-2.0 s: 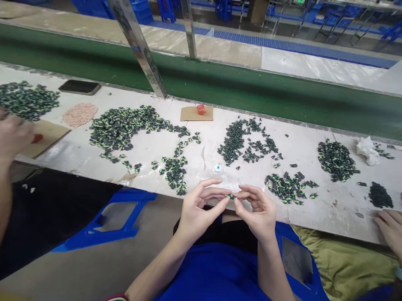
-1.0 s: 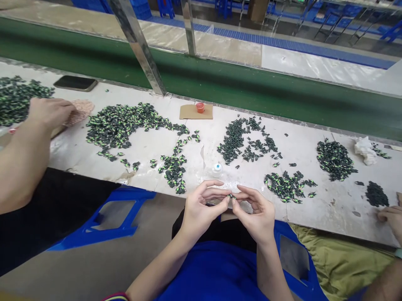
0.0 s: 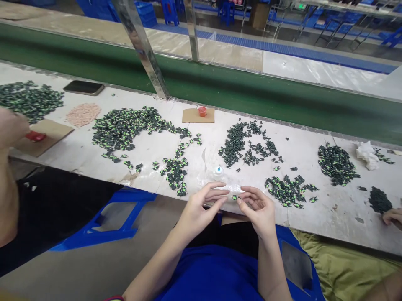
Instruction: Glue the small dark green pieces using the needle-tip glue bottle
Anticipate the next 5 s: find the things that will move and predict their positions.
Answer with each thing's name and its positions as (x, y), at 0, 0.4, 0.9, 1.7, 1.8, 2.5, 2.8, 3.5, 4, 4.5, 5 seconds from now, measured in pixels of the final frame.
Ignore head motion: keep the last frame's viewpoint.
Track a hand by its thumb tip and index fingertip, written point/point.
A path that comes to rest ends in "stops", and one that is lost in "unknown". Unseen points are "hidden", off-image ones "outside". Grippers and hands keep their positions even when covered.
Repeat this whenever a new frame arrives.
needle-tip glue bottle: (218, 171) (218, 171) (223, 175) (253, 188) (253, 189) (250, 187) (250, 187) (251, 188) (256, 181) (219, 164) (218, 165)
left hand: (225, 198)/(224, 187) (176, 153)/(178, 151) (185, 152)/(189, 155) (224, 188)/(226, 183) (224, 188)/(226, 184) (223, 188)/(223, 183) (223, 188)/(223, 182) (223, 188)/(222, 183) (225, 190)/(226, 186) (222, 190)/(225, 190) (221, 190)/(224, 191)
right hand: (238, 199)/(241, 190) (263, 185)/(271, 178) (216, 180)/(222, 173) (252, 184)/(252, 190) (251, 185)/(252, 191) (248, 185)/(250, 193) (248, 185)/(249, 193) (249, 185)/(250, 193) (251, 184)/(259, 183) (215, 174)/(227, 160) (238, 168)/(236, 170)

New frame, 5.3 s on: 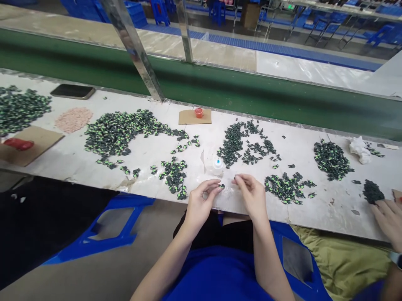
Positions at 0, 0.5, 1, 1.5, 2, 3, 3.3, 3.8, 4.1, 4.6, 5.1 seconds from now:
needle-tip glue bottle: (218, 166) (218, 166) (218, 166) (218, 166) (218, 166) (218, 166) (218, 167) (258, 185) (251, 184) (247, 183) (246, 183)
dark piece with lime markings: (222, 186) (224, 188) (233, 192) (234, 191) (235, 196) hidden hidden hidden hidden hidden hidden
tiny dark green piece: (235, 178) (226, 187) hidden hidden hidden hidden hidden hidden hidden hidden hidden
left hand: (219, 188)/(220, 184) (220, 188)/(225, 188) (229, 193)/(236, 194) (232, 196)/(236, 192) (232, 198)/(237, 196) (181, 159)/(182, 162) (189, 162)/(192, 164) (222, 190)/(225, 184) stops
right hand: (236, 177)/(234, 178) (227, 187)/(225, 188) (236, 193)/(234, 193) (239, 193)/(236, 194) (239, 200)/(236, 197) (238, 183)/(247, 168) (214, 172)/(220, 166) (253, 186)/(255, 184) (249, 180)/(248, 185) (243, 179)/(243, 186) (243, 179)/(243, 185)

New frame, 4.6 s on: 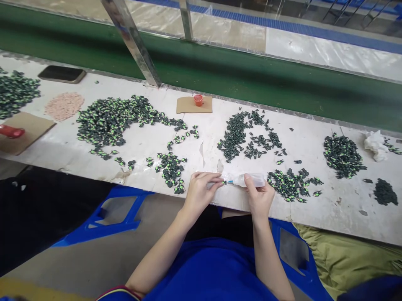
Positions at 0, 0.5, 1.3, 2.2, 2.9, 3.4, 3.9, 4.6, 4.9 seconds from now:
needle-tip glue bottle: (249, 181) (248, 180) (259, 182) (213, 169) stops
dark piece with lime markings: (224, 182) (224, 182) (224, 181) (203, 184) (210, 184) (219, 187) (223, 192) (233, 196) (237, 202)
tiny dark green piece: hidden hidden hidden hidden (230, 160) (222, 186) hidden hidden hidden
left hand: (222, 183)/(223, 178) (222, 183)/(222, 179) (222, 183)/(223, 180) (199, 186)/(202, 184) (205, 186)/(211, 184) (214, 188)/(222, 186) (215, 192)/(224, 193) (229, 199)/(235, 197) (234, 205)/(241, 205)
right hand: (245, 175)/(245, 182) (245, 175)/(245, 181) (256, 177)/(253, 181) (212, 175)/(219, 161) (229, 161)/(232, 165) (224, 188)/(222, 185) (226, 195)/(224, 197) (235, 201)/(235, 191) (239, 204)/(248, 205)

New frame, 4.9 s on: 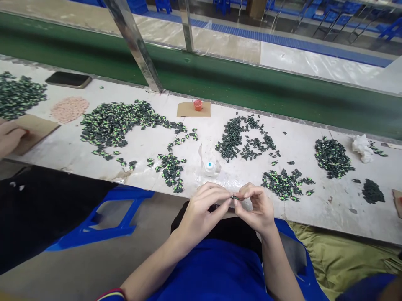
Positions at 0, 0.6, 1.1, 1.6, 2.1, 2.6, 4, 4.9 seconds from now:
needle-tip glue bottle: (210, 166) (210, 166) (210, 166) (210, 166) (241, 174) (246, 182) (243, 181) (227, 169)
dark piece with lime markings: hidden hidden hidden hidden (208, 172) (219, 183) stops
left hand: (230, 200)/(237, 200) (226, 193)/(234, 195) (226, 199)/(240, 198) (181, 160)/(185, 158) (206, 172)/(209, 173) (217, 183)/(218, 180) (217, 184)/(218, 183) (217, 187)/(221, 185)
right hand: (235, 200)/(243, 199) (234, 196)/(238, 185) (234, 200)/(234, 192) (225, 177)/(232, 163) (231, 177)/(241, 176) (246, 177)/(246, 184) (243, 177)/(243, 184) (220, 173)/(234, 167)

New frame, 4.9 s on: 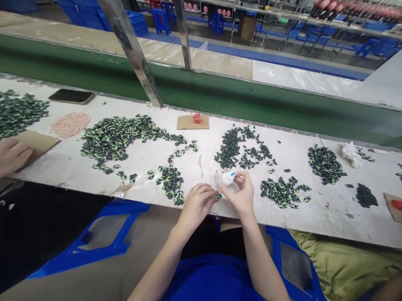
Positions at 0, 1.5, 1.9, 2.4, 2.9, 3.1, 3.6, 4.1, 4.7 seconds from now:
needle-tip glue bottle: (226, 179) (214, 175) stops
dark piece with lime markings: (219, 196) (223, 194) (226, 190) (228, 192) (225, 194) (225, 198) (227, 200) (223, 206) (226, 209)
tiny dark green piece: hidden (242, 174) (237, 187) (230, 191) hidden hidden hidden hidden hidden
left hand: (217, 197)/(220, 195) (220, 196)/(224, 195) (224, 193)/(229, 190) (222, 192)/(229, 189) (220, 193)/(227, 193) (221, 195)/(228, 198) (220, 196)/(229, 200) (215, 200)/(223, 203) (218, 202)/(226, 206)
right hand: (219, 184)/(232, 177) (242, 177)/(240, 173) (239, 191)/(236, 187) (233, 193)/(227, 192) (227, 197)/(224, 197) (226, 200)/(225, 200) (227, 205)/(224, 199) (223, 208)/(222, 209) (225, 210)/(226, 212)

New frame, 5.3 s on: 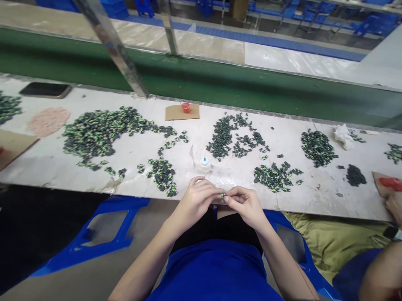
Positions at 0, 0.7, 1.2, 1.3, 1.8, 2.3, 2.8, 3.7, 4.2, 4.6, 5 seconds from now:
dark piece with lime markings: (222, 196) (249, 181) hidden hidden hidden hidden hidden hidden hidden hidden hidden
pile of dark and lime pieces: (275, 176) (281, 178) (284, 174) (285, 173) (311, 169) (307, 171) (307, 171) (307, 171) (307, 171) (310, 167) (306, 171)
pile of tiny dark green pieces: (234, 135) (234, 135) (234, 135) (234, 135) (234, 135) (232, 137) (226, 140) (233, 150) (236, 152) (236, 151) (233, 149)
left hand: (216, 192)/(224, 195) (246, 182)/(248, 181) (259, 172)/(266, 172) (257, 173)/(264, 171) (243, 181)/(246, 180) (229, 190)/(235, 191) (215, 199)/(220, 200) (242, 185)/(238, 166) (258, 191)/(255, 168) (259, 167)/(256, 153) (258, 169)/(257, 155)
right hand: (222, 198)/(224, 200) (257, 181)/(259, 172) (257, 175)/(257, 162) (259, 174)/(257, 165) (288, 155)/(284, 151) (237, 134)/(238, 124) (209, 139)/(213, 126) (236, 168)/(238, 151) (283, 192)/(278, 183) (289, 170)/(281, 162) (266, 155)/(263, 149)

